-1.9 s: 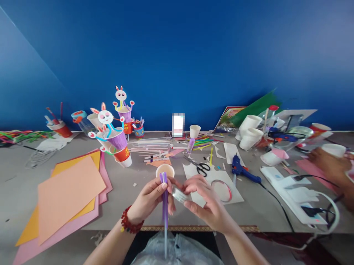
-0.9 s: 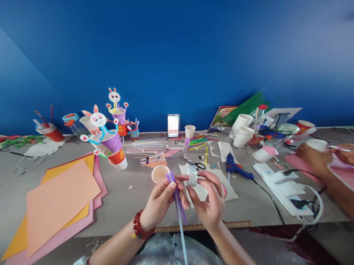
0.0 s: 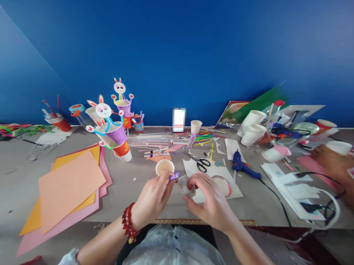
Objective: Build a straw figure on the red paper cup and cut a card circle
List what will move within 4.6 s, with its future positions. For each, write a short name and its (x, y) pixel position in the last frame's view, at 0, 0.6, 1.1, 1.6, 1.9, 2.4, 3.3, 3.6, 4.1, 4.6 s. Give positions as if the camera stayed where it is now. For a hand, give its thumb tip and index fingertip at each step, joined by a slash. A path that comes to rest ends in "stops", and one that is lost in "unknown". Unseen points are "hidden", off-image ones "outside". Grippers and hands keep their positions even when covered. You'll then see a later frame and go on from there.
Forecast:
clear tape roll: (186, 185) (186, 189) (191, 193) (204, 193) (197, 179) (198, 184) (198, 183) (200, 182) (199, 182) (195, 178)
bundle of purple and pale blue straws: (173, 178) (173, 181) (169, 186) (166, 193) (171, 194) (173, 194) (176, 198) stops
left hand: (173, 182)/(177, 182) (175, 186)/(176, 187) (177, 190)/(171, 198) (172, 183)/(179, 188) (177, 184)/(181, 189) (180, 185)/(184, 191) (184, 190)/(190, 194) (184, 189)/(190, 193) (181, 188)/(187, 192) (183, 191)/(189, 194)
right hand: (189, 192)/(192, 193) (184, 194)/(187, 193) (185, 194)/(187, 193) (194, 188)/(195, 194) (198, 183)/(198, 186) (189, 181)/(191, 185) (187, 179)/(188, 182) (191, 179)/(192, 183) (190, 181)/(191, 187) (186, 174)/(186, 177)

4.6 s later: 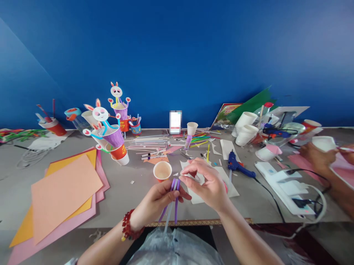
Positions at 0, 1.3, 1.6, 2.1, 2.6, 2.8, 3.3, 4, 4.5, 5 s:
clear tape roll: (191, 178) (190, 179) (190, 179) (194, 185) (192, 186) (191, 186) (190, 187) stops
left hand: (181, 191)/(186, 194) (182, 191)/(188, 195) (182, 192)/(188, 197) (180, 189)/(185, 195) (179, 189)/(181, 195) (179, 189)/(180, 196) (179, 190)/(180, 199) (177, 191)/(179, 197) (178, 190)/(179, 198) (178, 192)/(181, 199)
right hand: (183, 175)/(183, 177) (178, 183)/(183, 177) (181, 182)/(183, 176) (186, 183)/(187, 190) (181, 183)/(182, 192) (180, 183)/(182, 193) (181, 183)/(183, 192) (181, 183)/(183, 188) (180, 181)/(183, 186) (180, 183)/(181, 182)

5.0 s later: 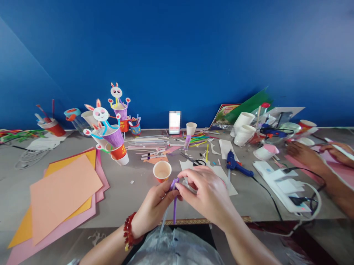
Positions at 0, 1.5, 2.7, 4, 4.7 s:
left hand: (178, 190)/(180, 197) (178, 193)/(179, 193) (180, 196)/(177, 194) (173, 186)/(174, 191) (173, 183)/(173, 187)
right hand: (179, 181)/(180, 180) (183, 188)/(185, 190) (181, 188)/(182, 189) stops

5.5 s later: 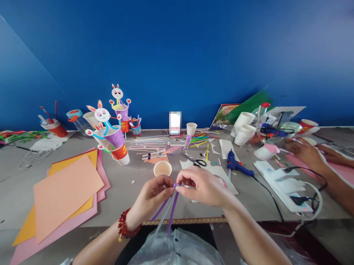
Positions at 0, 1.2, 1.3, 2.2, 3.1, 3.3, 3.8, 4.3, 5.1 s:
bundle of purple and pale blue straws: (169, 203) (167, 198) (167, 197) (168, 194) (168, 192) (170, 188) (167, 186) (165, 193) (169, 196)
left hand: (175, 187)/(175, 188) (172, 184)/(168, 182) (172, 183)/(168, 180) (172, 185)/(169, 182) (170, 191)/(175, 184) (170, 190)/(176, 183) (167, 188)/(174, 181) (176, 191)/(172, 190) (178, 199)/(175, 197)
right hand: (179, 187)/(181, 188) (176, 181)/(176, 182) (175, 181)/(175, 180) (180, 186)/(179, 186) (179, 181)/(180, 185) (179, 181)/(180, 185) (177, 188)/(176, 183) (180, 192)/(177, 189) (185, 196)/(184, 186)

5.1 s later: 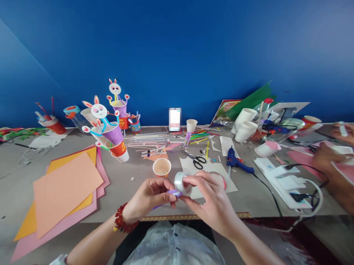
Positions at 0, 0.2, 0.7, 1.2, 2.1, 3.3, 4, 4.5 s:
clear tape roll: (183, 183) (181, 181) (180, 173) (176, 172) (172, 174) (169, 203) (174, 196) (181, 184)
bundle of purple and pale blue straws: (168, 194) (168, 195) (167, 189) (168, 191) (162, 186) (162, 183) (157, 179) (161, 184)
left hand: (177, 197)/(174, 195) (178, 198)/(175, 197) (176, 191)/(176, 195) (176, 192)/(174, 194) (173, 188)/(173, 191) (158, 183)/(166, 181) (154, 181)/(158, 178) (164, 176)/(165, 178)
right hand: (184, 194)/(184, 184) (190, 198)/(184, 175) (181, 178)/(186, 166) (179, 176)/(183, 166) (173, 180)/(177, 174) (175, 215)/(171, 204) (177, 204)/(177, 196) (179, 190)/(174, 184)

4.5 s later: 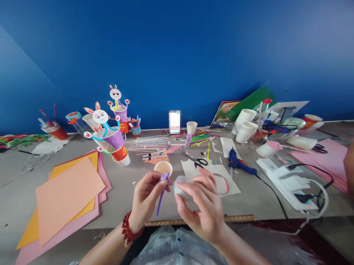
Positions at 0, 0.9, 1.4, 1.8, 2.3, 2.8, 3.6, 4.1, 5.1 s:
clear tape roll: (183, 188) (184, 182) (187, 183) (187, 184) (188, 193) (187, 184) (185, 183) (186, 183) (184, 189)
bundle of purple and pale blue straws: (163, 188) (163, 197) (164, 197) (165, 198) (161, 200) (165, 195) (168, 181) (164, 195) (163, 191)
left hand: (165, 180)/(167, 181) (169, 180)/(169, 181) (171, 183)/(171, 185) (171, 185)/(172, 185) (167, 178)/(170, 187) (170, 180)/(171, 180) (168, 179)/(169, 183) (173, 187)/(170, 183) (168, 182)/(166, 184)
right hand: (181, 194)/(176, 187) (185, 190)/(171, 183) (184, 189)/(174, 184) (184, 189)/(173, 183) (183, 188)/(179, 187) (175, 183)/(174, 180) (175, 180)/(175, 180) (177, 181)/(178, 183) (176, 185)/(176, 189)

